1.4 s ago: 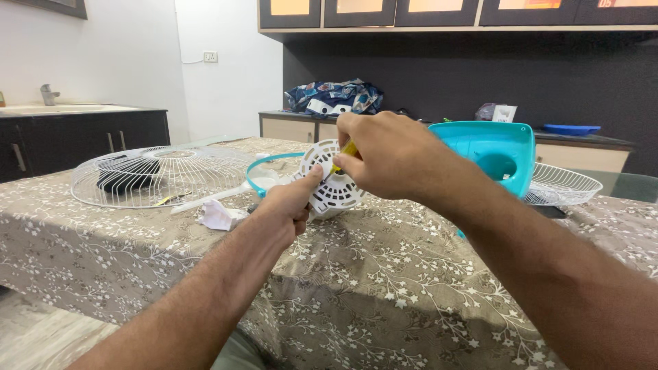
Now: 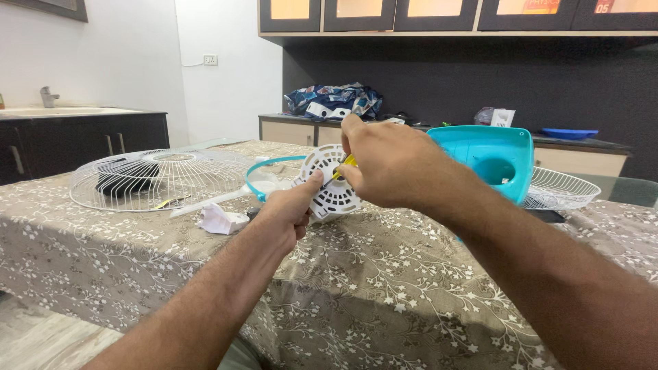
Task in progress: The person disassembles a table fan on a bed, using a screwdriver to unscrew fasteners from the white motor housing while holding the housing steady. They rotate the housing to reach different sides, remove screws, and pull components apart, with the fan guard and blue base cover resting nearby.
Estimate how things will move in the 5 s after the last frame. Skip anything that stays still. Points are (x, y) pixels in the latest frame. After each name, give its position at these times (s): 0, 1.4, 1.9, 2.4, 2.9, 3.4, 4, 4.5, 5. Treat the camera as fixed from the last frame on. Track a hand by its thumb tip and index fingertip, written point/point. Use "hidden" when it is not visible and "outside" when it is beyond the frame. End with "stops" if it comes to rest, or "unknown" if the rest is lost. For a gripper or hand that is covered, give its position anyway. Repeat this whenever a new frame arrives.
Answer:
white fan motor housing: (329, 183) (339, 189) (337, 197) (336, 198) (338, 196) (334, 197) stops
yellow-handled screwdriver: (345, 164) (370, 200) (381, 222) (387, 224) (383, 226) (377, 228) (382, 225) (384, 227) (374, 223)
left hand: (317, 175)/(315, 200) (334, 188)/(333, 207) (346, 204)/(329, 217) (344, 207)/(330, 219) (345, 206)/(332, 220) (344, 210)/(331, 219) stops
right hand: (339, 169)/(358, 156) (377, 209)/(385, 200) (377, 230)/(391, 223) (387, 231)/(396, 232) (384, 235)/(395, 244) (381, 224)/(381, 243) (383, 225)/(389, 237) (384, 231)/(388, 245) (376, 230)/(391, 230)

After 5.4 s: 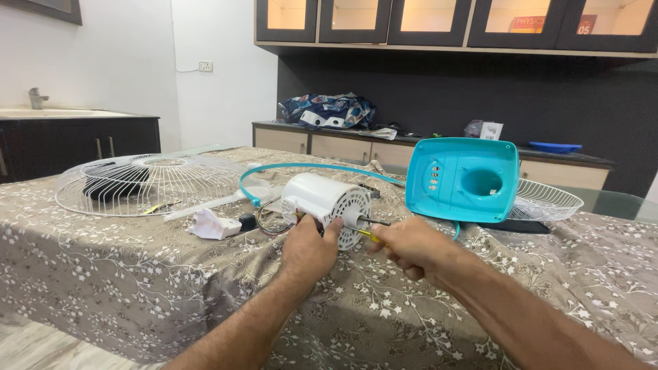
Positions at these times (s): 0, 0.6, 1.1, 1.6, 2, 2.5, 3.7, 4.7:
white fan motor housing: (327, 208) (329, 205) (326, 205) (323, 205) (324, 203) (325, 204) (313, 200) (319, 208)
yellow-handled screwdriver: (370, 236) (372, 233) (360, 231) (361, 235) (371, 235) (361, 233) (339, 209) (390, 197)
left hand: (338, 221)/(321, 230) (339, 220)/(325, 227) (338, 219)/(320, 224) (333, 221)/(320, 228) (335, 220)/(315, 224) (336, 219)/(320, 223) (308, 208)/(305, 223) (308, 241)/(303, 238)
right hand: (375, 234)/(377, 254) (370, 242)/(381, 240) (365, 232)/(378, 241) (366, 232)/(371, 244) (367, 244)/(373, 237) (365, 233)/(376, 244) (353, 214)/(355, 205) (393, 204)/(388, 202)

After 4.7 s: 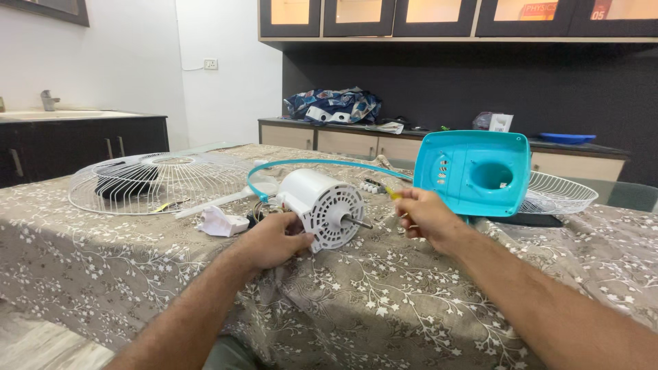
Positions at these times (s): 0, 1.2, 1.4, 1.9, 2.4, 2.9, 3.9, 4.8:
white fan motor housing: (322, 206) (310, 193) (313, 195) (312, 201) (320, 198) (317, 198) (311, 202) (312, 202)
yellow-handled screwdriver: (393, 193) (365, 168) (369, 171) (362, 167) (348, 138) (329, 139) (318, 140) (336, 145)
left hand: (311, 238)/(306, 235) (303, 145)/(280, 172) (310, 149)/(283, 176) (315, 138)/(286, 180) (307, 126)/(292, 156) (318, 156)/(290, 187) (314, 165)/(282, 195) (317, 168)/(283, 192)
right hand: (397, 200)/(392, 199) (361, 177)/(361, 165) (366, 183)/(365, 173) (361, 177)/(363, 166) (355, 147)/(352, 140) (340, 137)/(339, 145) (328, 140)/(330, 143) (328, 143)/(335, 150)

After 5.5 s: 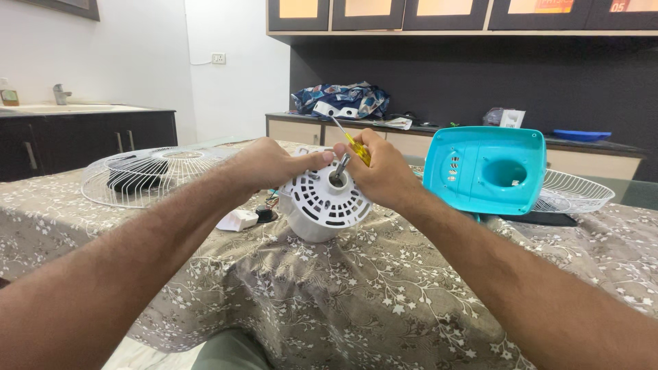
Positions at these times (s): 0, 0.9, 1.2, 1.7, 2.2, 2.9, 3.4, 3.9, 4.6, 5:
yellow-handled screwdriver: (355, 145) (368, 146) (370, 142) (382, 145) (398, 231) (398, 231) (398, 231) hidden hidden hidden
left hand: (328, 162)/(289, 188) (320, 162)/(291, 191) (321, 161)/(293, 189) (323, 163)/(291, 187) (321, 161)/(290, 186) (320, 161)/(292, 185) (323, 160)/(297, 185) (324, 160)/(301, 182) stops
right hand: (337, 147)/(352, 154) (339, 154)/(360, 154) (340, 153)/(364, 151) (370, 150)/(375, 158) (377, 177)/(377, 175) (351, 180)/(349, 168) (355, 172)/(354, 161) (326, 182)/(324, 162) (324, 182)/(328, 176) (322, 178)/(331, 171)

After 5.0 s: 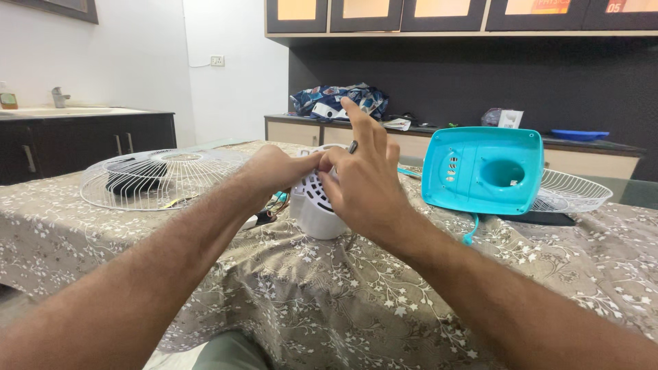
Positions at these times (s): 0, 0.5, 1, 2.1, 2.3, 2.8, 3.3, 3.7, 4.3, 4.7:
right hand: (321, 178)/(330, 171) (343, 179)/(349, 172) (351, 199)/(353, 191) (343, 196)/(345, 191) (341, 198)/(343, 192) stops

